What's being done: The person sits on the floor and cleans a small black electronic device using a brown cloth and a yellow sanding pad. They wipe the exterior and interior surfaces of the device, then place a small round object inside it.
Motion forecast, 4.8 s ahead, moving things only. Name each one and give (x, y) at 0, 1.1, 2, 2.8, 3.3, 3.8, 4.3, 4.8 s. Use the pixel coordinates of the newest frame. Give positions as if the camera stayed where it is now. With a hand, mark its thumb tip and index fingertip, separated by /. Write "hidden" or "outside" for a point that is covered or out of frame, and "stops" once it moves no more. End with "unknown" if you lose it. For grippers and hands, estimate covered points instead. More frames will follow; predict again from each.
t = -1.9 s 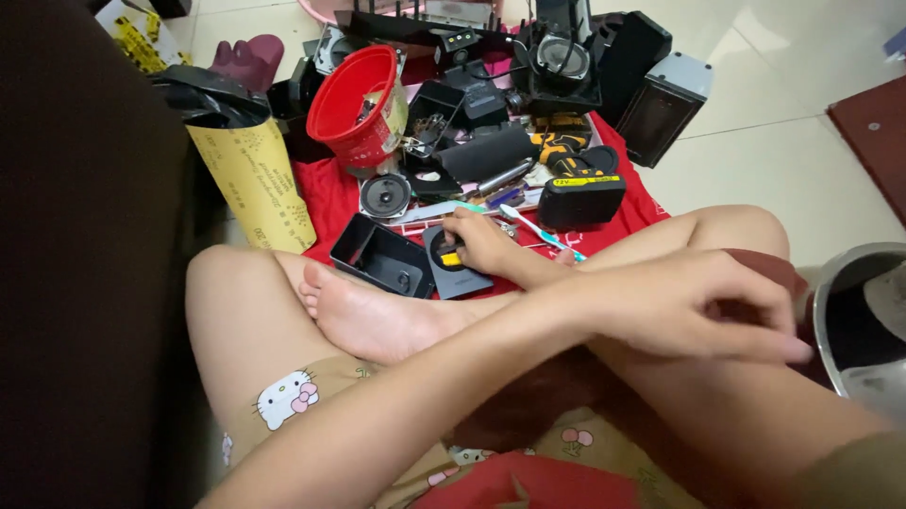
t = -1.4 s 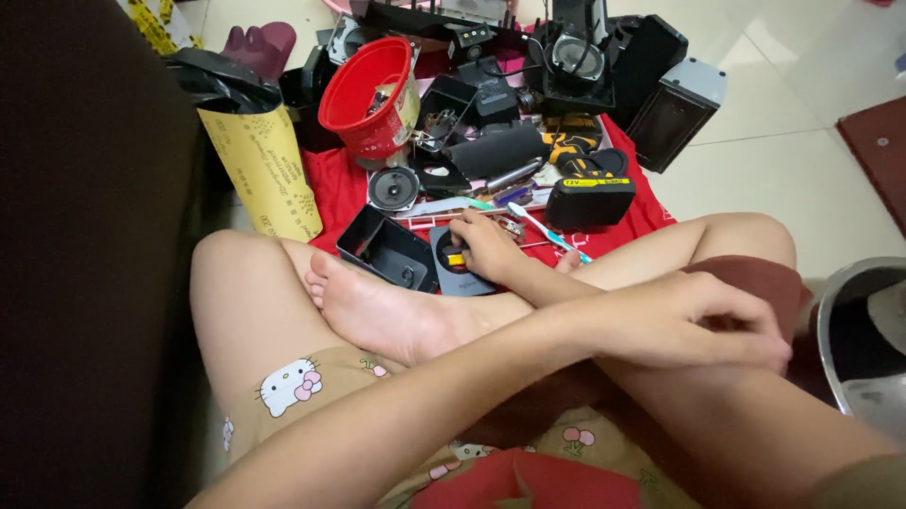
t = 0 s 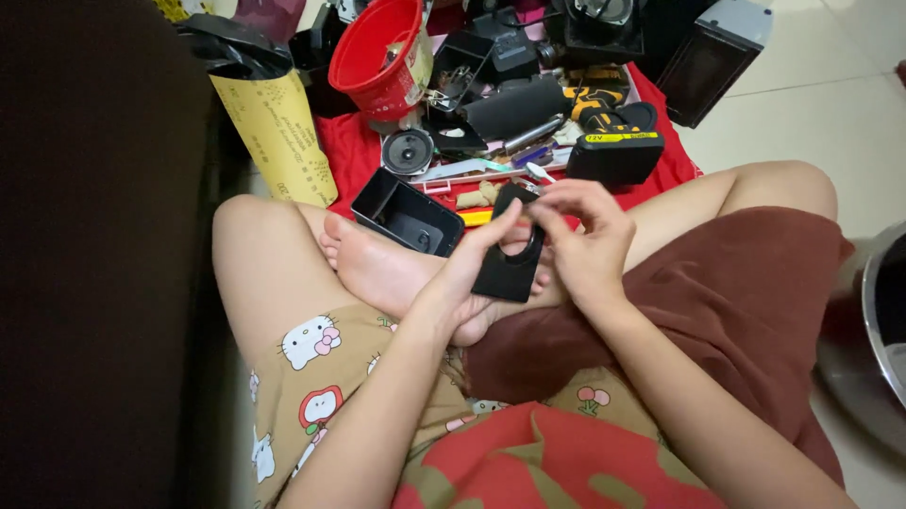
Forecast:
black plastic faceplate with round hole: (511, 243) (493, 234) (466, 224) (455, 220) (460, 216) (455, 221) (472, 218) (480, 224)
small yellow sandpaper piece: hidden (497, 250) (496, 241) (491, 243) (477, 265) (506, 234) (530, 204) (522, 215)
left hand: (509, 202)/(536, 237) (474, 191)/(503, 211) (427, 185)/(492, 195) (406, 184)/(475, 185) (428, 190)/(473, 186) (414, 190)/(476, 187) (470, 203)/(468, 201) (483, 207)/(480, 200)
right hand: (540, 203)/(549, 196) (490, 246)/(504, 239) (494, 241)/(508, 240) (491, 242)/(504, 238) (472, 263)/(487, 253) (506, 229)/(522, 232) (526, 205)/(540, 205) (513, 210)/(517, 200)

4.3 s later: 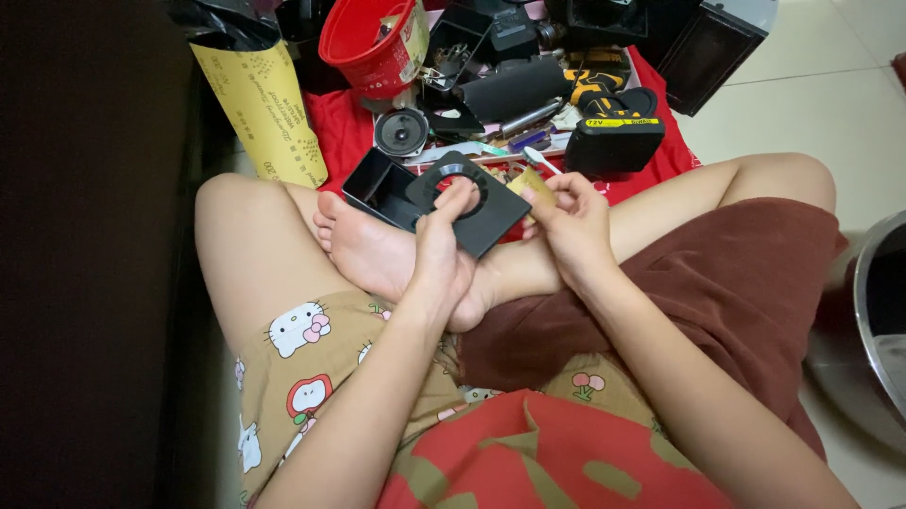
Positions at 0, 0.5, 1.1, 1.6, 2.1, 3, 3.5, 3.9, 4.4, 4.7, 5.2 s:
black plastic faceplate with round hole: (469, 202) (477, 208) (471, 209) (481, 210) (475, 214) (490, 227) (493, 229) (495, 218) (503, 223) (539, 166) (483, 248)
small yellow sandpaper piece: (529, 188) (522, 199) (515, 206) (499, 216) (500, 214) (527, 191) (568, 149) hidden hidden hidden hidden
open black plastic speaker housing: (382, 189) (382, 189) (382, 189) (382, 189) (382, 189) (382, 189) (382, 189) (382, 189) (382, 189) (382, 189) (349, 179)
left hand: (468, 186)/(466, 184) (482, 190)/(478, 183) (467, 188)/(470, 192) (474, 181)/(482, 189) (464, 193)/(478, 196) (449, 179)/(486, 198) (466, 183)/(496, 202) (466, 187)/(483, 195) (459, 178)/(490, 203) (471, 217)/(455, 175) (404, 205)/(409, 172)
right hand: (526, 189)/(540, 190) (513, 194)/(517, 184) (502, 200)/(514, 191) (483, 223)/(492, 207) (489, 218)/(494, 207) (517, 182)/(531, 176) (572, 148)/(590, 135) (535, 170)/(549, 157) (530, 178)/(527, 174) (557, 165)/(571, 153) (478, 267)/(490, 250)

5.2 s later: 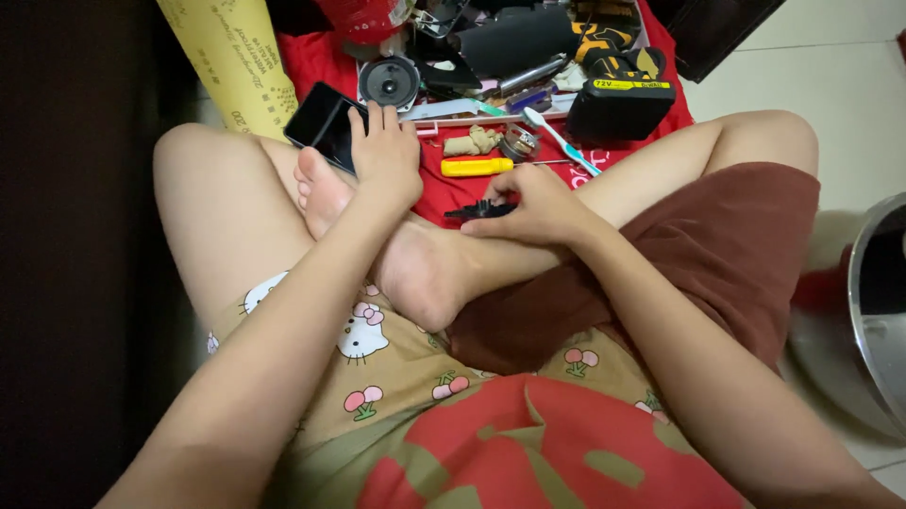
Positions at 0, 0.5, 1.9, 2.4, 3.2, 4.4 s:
black plastic faceplate with round hole: (481, 212) (480, 182) (477, 204) (476, 195) (453, 160) (487, 149)
small round silver speaker driver: (518, 143) hidden (503, 124) (501, 125) (444, 144) (483, 144)
left hand: (396, 164)/(401, 127) (425, 161)/(430, 149) (437, 197)/(431, 195) (462, 188)/(456, 179) (433, 165)/(439, 146) (454, 151)/(463, 133)
right hand: (476, 233)/(488, 215) (468, 170)/(492, 179) (523, 126)/(522, 123) (531, 123)/(515, 117) (471, 148)/(451, 114) (475, 154)/(504, 148)

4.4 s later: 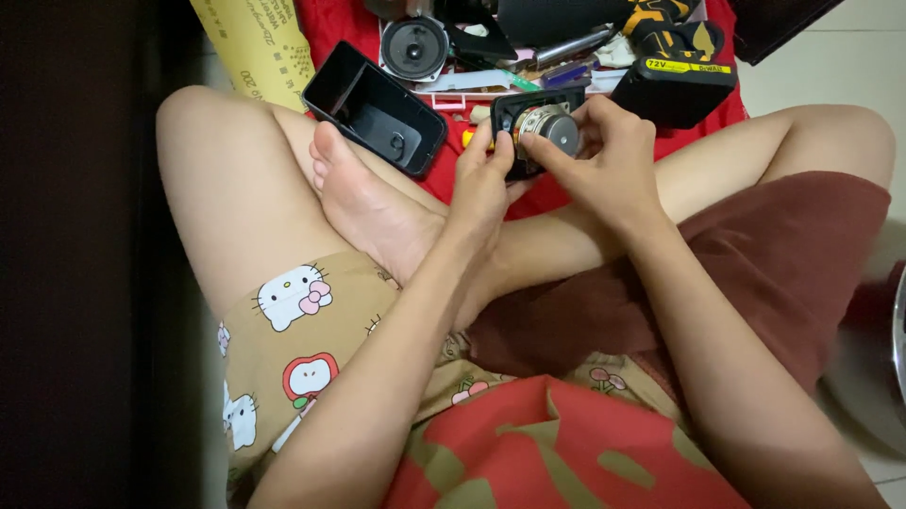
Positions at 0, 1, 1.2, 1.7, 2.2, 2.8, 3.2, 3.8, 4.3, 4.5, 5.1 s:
black plastic faceplate with round hole: (538, 134) (540, 131) (543, 140) (548, 155) (548, 155) (550, 149) (550, 133) (549, 120) (551, 133) (548, 141) (540, 141)
right hand: (531, 142)/(564, 137) (527, 141)/(560, 136) (528, 129)/(560, 139) (547, 131)/(565, 144) (557, 131)/(569, 146) (542, 130)/(565, 142) (536, 132)/(563, 130) (531, 137)/(560, 119) (530, 145)/(562, 130) (531, 138)/(563, 133) (537, 142)/(577, 120)

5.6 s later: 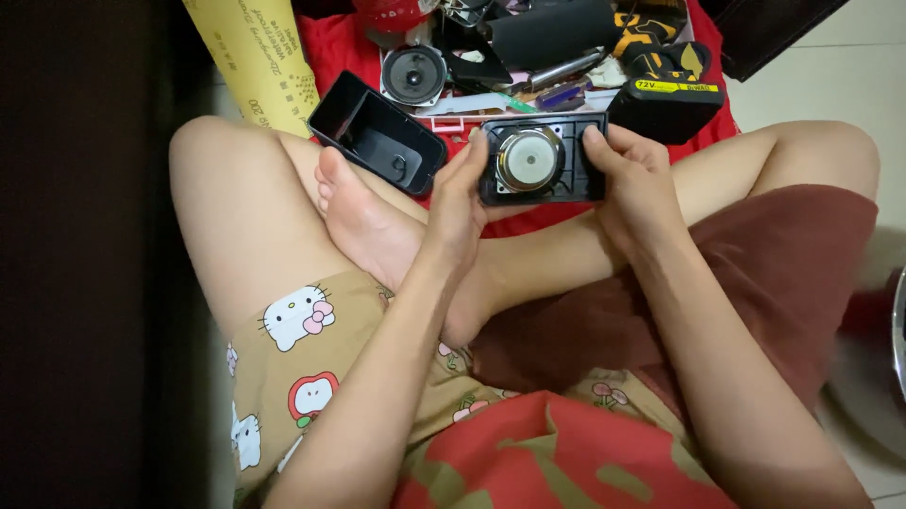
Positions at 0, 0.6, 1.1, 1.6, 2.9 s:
black plastic faceplate with round hole: (545, 158) (534, 168) (447, 143) (430, 136) (518, 204)
small round silver speaker driver: (529, 158) (521, 170) (447, 143) (436, 142) (508, 198)
yellow-handled screwdriver: (465, 160) (465, 160) (465, 160) (465, 160) (650, 126)
left hand: (484, 131)/(507, 131) (532, 162)/(510, 138) (462, 126)/(436, 137) (453, 123)/(414, 135) (514, 193)/(469, 180)
right hand: (583, 128)/(568, 129) (573, 135)/(559, 137) (567, 140)/(559, 132) (504, 177)/(499, 155) (636, 115)/(675, 94)

